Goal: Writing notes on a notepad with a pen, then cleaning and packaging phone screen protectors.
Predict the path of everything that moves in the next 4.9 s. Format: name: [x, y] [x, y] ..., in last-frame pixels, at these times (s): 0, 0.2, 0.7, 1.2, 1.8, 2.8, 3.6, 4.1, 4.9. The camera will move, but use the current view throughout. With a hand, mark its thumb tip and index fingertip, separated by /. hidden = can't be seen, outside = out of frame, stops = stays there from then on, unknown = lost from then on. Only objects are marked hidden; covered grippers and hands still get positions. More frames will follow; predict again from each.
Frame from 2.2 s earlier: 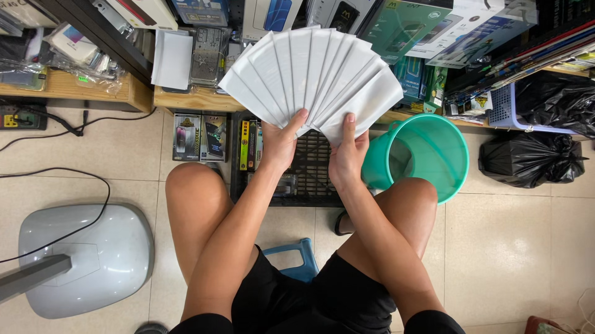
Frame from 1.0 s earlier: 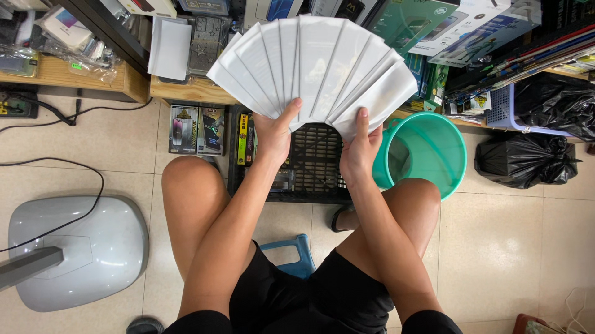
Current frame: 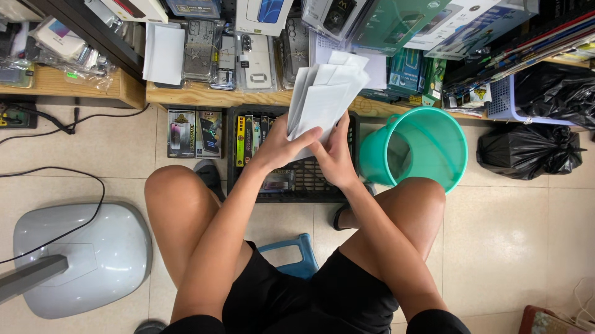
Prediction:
stack of white-sleeved screen protectors: [321, 100] [315, 107] [273, 112] [291, 114] [315, 134] [312, 147] [324, 163] [272, 119] [285, 120]
left hand: [326, 133]/[322, 115] [313, 142]/[292, 127] [301, 106]/[254, 99] [316, 124]/[279, 88] [338, 172]/[309, 89] [326, 165]/[314, 114] [329, 177]/[329, 127] [298, 128]/[258, 92] [305, 130]/[258, 99]
right hand: [312, 134]/[341, 99] [311, 139]/[326, 107] [285, 138]/[297, 115] [298, 132]/[311, 118] [333, 116]/[298, 118] [307, 114]/[286, 124] [311, 119]/[291, 123] [315, 116]/[303, 102] [285, 141]/[290, 140]

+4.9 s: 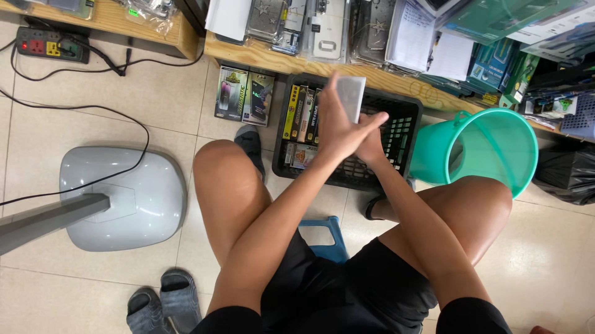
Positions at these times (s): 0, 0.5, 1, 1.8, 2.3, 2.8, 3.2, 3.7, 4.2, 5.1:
stack of white-sleeved screen protectors: [350, 98] [302, 113] stops
white protector sleeve: hidden hidden hidden [380, 106] [410, 116] [413, 134] [410, 168] [399, 187] [398, 102] [385, 78]
black and gold screen protector: hidden hidden hidden hidden [429, 72] [446, 90] [446, 129] [503, 127] [427, 130] [397, 114]
left hand: [391, 116]/[338, 73] [406, 156]/[399, 128] [407, 151]/[403, 123] [402, 103]/[392, 105] [414, 116]/[411, 127] [434, 126]/[416, 140] [423, 169]/[403, 178] [416, 189]/[409, 193] [401, 101]/[412, 103] [393, 83]/[382, 109]
right hand: [344, 121]/[349, 121] [298, 116]/[304, 122] [299, 117]/[311, 117] [392, 125]/[392, 125] [395, 151]/[391, 162] [462, 124]/[445, 123] [478, 118]/[471, 123] [548, 135]/[500, 94] [461, 119]/[409, 116] [420, 120]/[376, 126]

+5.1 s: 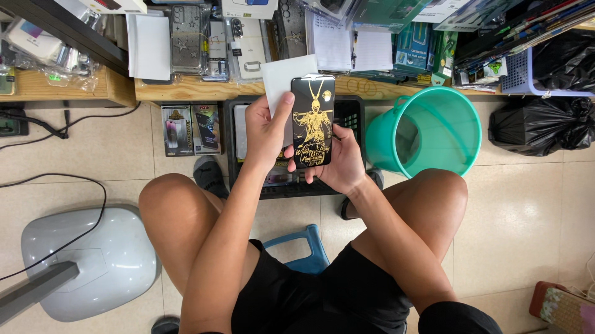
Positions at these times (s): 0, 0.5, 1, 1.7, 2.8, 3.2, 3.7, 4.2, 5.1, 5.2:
white protector sleeve: [284, 93] [291, 93] [294, 95] [303, 116] [335, 158] [331, 162] [309, 127] [320, 153] [309, 131] [309, 131]
black and gold screen protector: [312, 122] [343, 107] [322, 105] [358, 94] [372, 104] [353, 133] hidden hidden hidden hidden
left hand: [292, 96]/[291, 122] [272, 91]/[289, 104] [307, 106]/[315, 105] [305, 109]/[309, 114] [343, 152]/[329, 166] [342, 154]/[325, 163] [307, 113]/[303, 92] [295, 118]/[290, 110] [329, 144]/[327, 134] [329, 145]/[327, 134]
right hand: [335, 122]/[296, 137] [363, 137]/[339, 118] [329, 136]/[350, 108] [338, 126]/[366, 91] [415, 116]/[380, 84] [407, 119]/[352, 125] [323, 147]/[323, 148] [327, 158]/[325, 159] [243, 140]/[264, 135] [243, 140]/[260, 138]

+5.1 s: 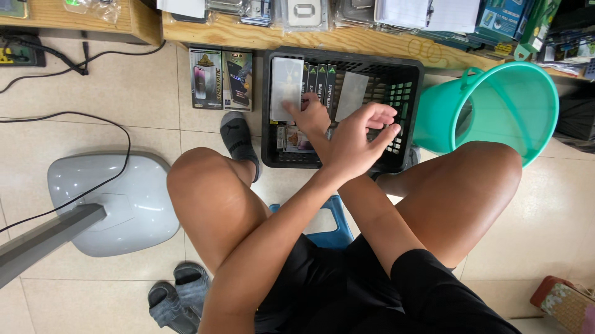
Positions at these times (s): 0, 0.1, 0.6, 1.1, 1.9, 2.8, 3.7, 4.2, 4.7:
white protector sleeve: hidden hidden [286, 88] [362, 71] [411, 109] [411, 140] [401, 94] [404, 99] [399, 93]
black and gold screen protector: hidden hidden hidden hidden [429, 86] [513, 104] [436, 117] [425, 120] [426, 122]
left hand: [398, 128]/[395, 114] [398, 129]/[396, 114] [397, 125]/[395, 110] [378, 88]/[321, 58] [419, 135]/[410, 61] [418, 177]/[434, 100] [404, 105]/[422, 92] [418, 108]/[431, 100] [408, 102]/[420, 97]
right hand: [284, 103]/[305, 99] [282, 103]/[300, 102] [294, 101]/[297, 101] [379, 90]/[379, 99] [456, 121]/[449, 112] [530, 124]/[532, 81] [471, 117]/[422, 109] [457, 116]/[413, 110] [455, 114]/[416, 112]

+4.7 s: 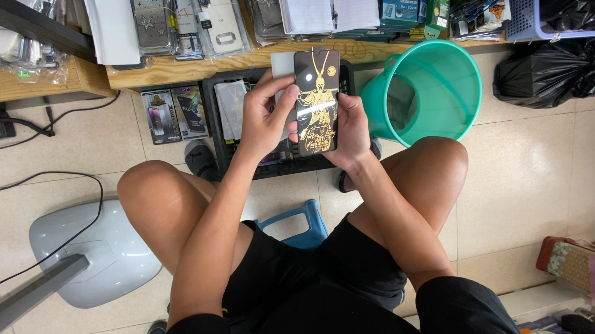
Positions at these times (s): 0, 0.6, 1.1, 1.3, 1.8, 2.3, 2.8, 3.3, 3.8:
white protector sleeve: [284, 82] [285, 80] [288, 85] [292, 78] [266, 74] [262, 81] [278, 75] [284, 73] [290, 104]
black and gold screen protector: [317, 102] [318, 101] [312, 74] [304, 84] [298, 85] [298, 88] [294, 95] [296, 102] [349, 72]
left hand: [294, 88]/[304, 81] [295, 90]/[307, 83] [280, 84]/[240, 50] [292, 91]/[293, 65] [279, 78]/[277, 56] [283, 81]/[278, 58] [284, 89]/[272, 69] [287, 93]/[280, 74] [283, 95]/[285, 100]
right hand: [339, 89]/[304, 95] [343, 94]/[305, 93] [322, 98]/[322, 81] [296, 109]/[314, 79] [319, 103]/[324, 81] [323, 103]/[323, 85] [290, 127]/[314, 84] [291, 128]/[312, 86] [365, 89]/[349, 63]

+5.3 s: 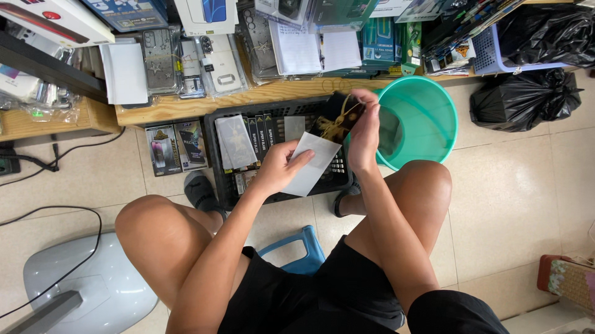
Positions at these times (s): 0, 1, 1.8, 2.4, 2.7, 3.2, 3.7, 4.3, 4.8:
white protector sleeve: [308, 164] [288, 127] [299, 137] [294, 132] [294, 132] [294, 132] [294, 132] [294, 132] hidden
white protector sleeve: hidden hidden hidden hidden hidden [250, 130] [279, 124] [294, 132] [309, 135]
left hand: [311, 156]/[311, 161] [282, 127]/[263, 106] [323, 170]/[324, 156] [328, 173]/[329, 166] [327, 171]/[330, 165] [307, 142]/[309, 130] [303, 124]/[257, 97] [312, 138]/[280, 103] [306, 155]/[305, 119]
right hand: [381, 108]/[357, 95] [290, 164]/[305, 125] [291, 155]/[311, 141] [240, 153]/[257, 145] [235, 161]/[251, 152] [250, 144]/[261, 136] [288, 149]/[298, 150] [298, 166]/[308, 155] [325, 122]/[324, 125]

